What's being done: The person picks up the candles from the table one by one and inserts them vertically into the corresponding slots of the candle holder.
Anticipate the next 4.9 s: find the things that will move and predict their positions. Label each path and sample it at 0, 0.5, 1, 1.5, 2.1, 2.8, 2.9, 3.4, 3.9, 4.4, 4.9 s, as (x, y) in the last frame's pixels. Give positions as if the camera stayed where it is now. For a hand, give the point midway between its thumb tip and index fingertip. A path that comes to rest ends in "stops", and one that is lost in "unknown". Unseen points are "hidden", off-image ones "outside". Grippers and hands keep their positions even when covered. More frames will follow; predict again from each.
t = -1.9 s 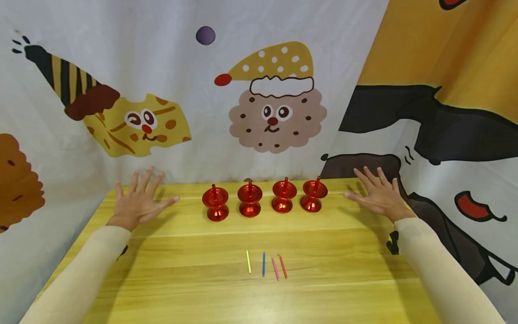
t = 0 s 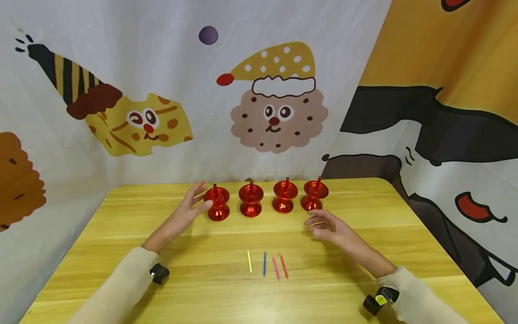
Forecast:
red candle: (284, 266) (284, 266) (284, 266) (284, 265) (285, 265) (278, 246) (275, 245) (259, 234) (242, 206) (225, 189) (217, 179)
left hand: (207, 190) (216, 194) stops
right hand: (312, 223) (288, 249) (285, 267) (284, 271) (290, 270) (278, 250) (275, 248) (257, 233) (240, 208) (225, 189) (217, 178)

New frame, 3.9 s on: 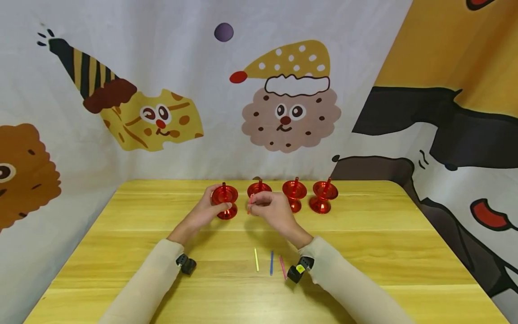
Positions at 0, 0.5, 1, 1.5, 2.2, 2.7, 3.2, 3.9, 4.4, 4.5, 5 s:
red candle: (250, 204) (234, 187) (226, 177) (224, 180) stops
right hand: (249, 207) (234, 187) (226, 175) (223, 178) (223, 180) (223, 180) (222, 180) (223, 181) (223, 182) (224, 182) (246, 196)

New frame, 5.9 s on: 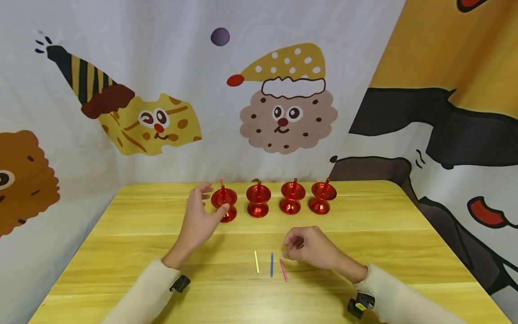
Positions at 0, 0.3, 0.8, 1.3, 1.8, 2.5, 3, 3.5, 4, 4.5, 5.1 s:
pink candle: (283, 270) (283, 270) (283, 269) (279, 268) (282, 267) (284, 268) (287, 255) (281, 236) (272, 203) (265, 181) (261, 177)
left hand: (222, 196) (243, 203) (254, 201) (258, 196) stops
right hand: (286, 253) (288, 265) (286, 273) (287, 272) (287, 275) (291, 273) (291, 261) (284, 242) (273, 208) (264, 184) (261, 178)

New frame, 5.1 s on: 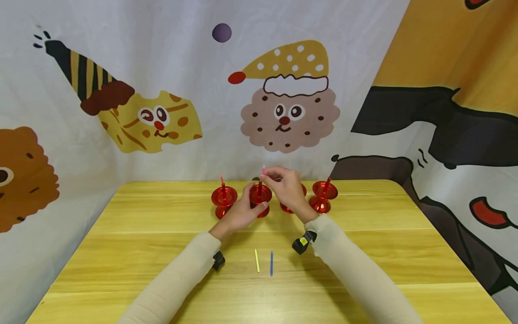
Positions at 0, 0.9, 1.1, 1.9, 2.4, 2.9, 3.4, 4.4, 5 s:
left hand: (261, 192) (262, 192) (262, 192) (261, 192) (260, 196) (266, 207) (287, 202) (293, 196) (294, 193)
right hand: (262, 177) (261, 180) (261, 182) (281, 229) (279, 255) (276, 264) (271, 268) (283, 266) (285, 266)

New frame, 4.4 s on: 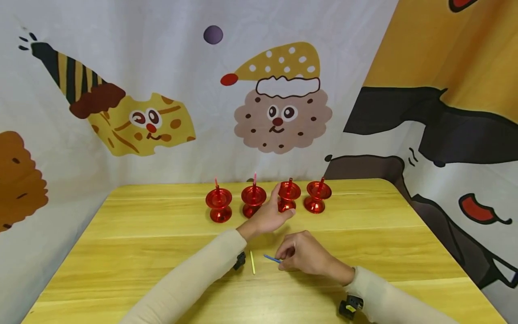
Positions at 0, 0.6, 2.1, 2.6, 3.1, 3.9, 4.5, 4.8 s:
blue candle: (274, 259) (273, 263) (277, 261) (293, 239) (301, 198) (295, 172) (293, 174) (292, 175)
right hand: (278, 267) (280, 266) (284, 262) (298, 240) (304, 206) (295, 176) stops

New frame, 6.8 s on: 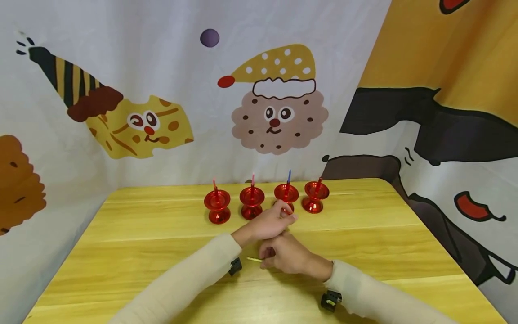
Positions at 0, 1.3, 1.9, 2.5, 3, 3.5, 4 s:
yellow candle: (256, 260) (320, 244) (333, 213) (336, 188) (330, 176) (326, 168) (323, 170)
left hand: (296, 215) (313, 199) (316, 193) stops
right hand: (262, 265) (328, 246) (338, 221) (340, 198) (334, 182) (328, 174) (324, 175)

